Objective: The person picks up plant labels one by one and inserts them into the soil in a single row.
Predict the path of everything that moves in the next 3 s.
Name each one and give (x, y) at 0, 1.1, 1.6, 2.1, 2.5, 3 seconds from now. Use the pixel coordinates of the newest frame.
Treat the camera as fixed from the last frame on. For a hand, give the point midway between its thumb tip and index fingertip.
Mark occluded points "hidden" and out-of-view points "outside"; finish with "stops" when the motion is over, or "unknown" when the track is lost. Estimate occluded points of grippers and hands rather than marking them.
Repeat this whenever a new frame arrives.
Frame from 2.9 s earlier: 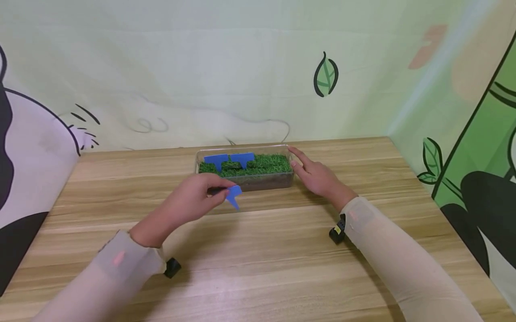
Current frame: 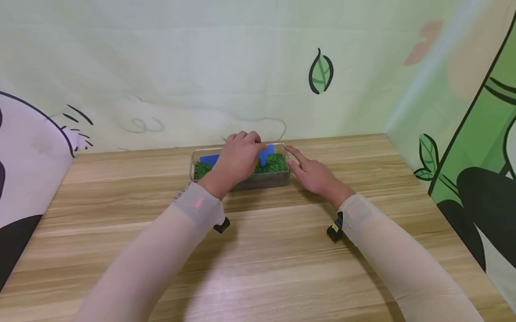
left hand: (260, 152) (260, 154) (263, 156) (257, 157) (245, 157) (222, 160)

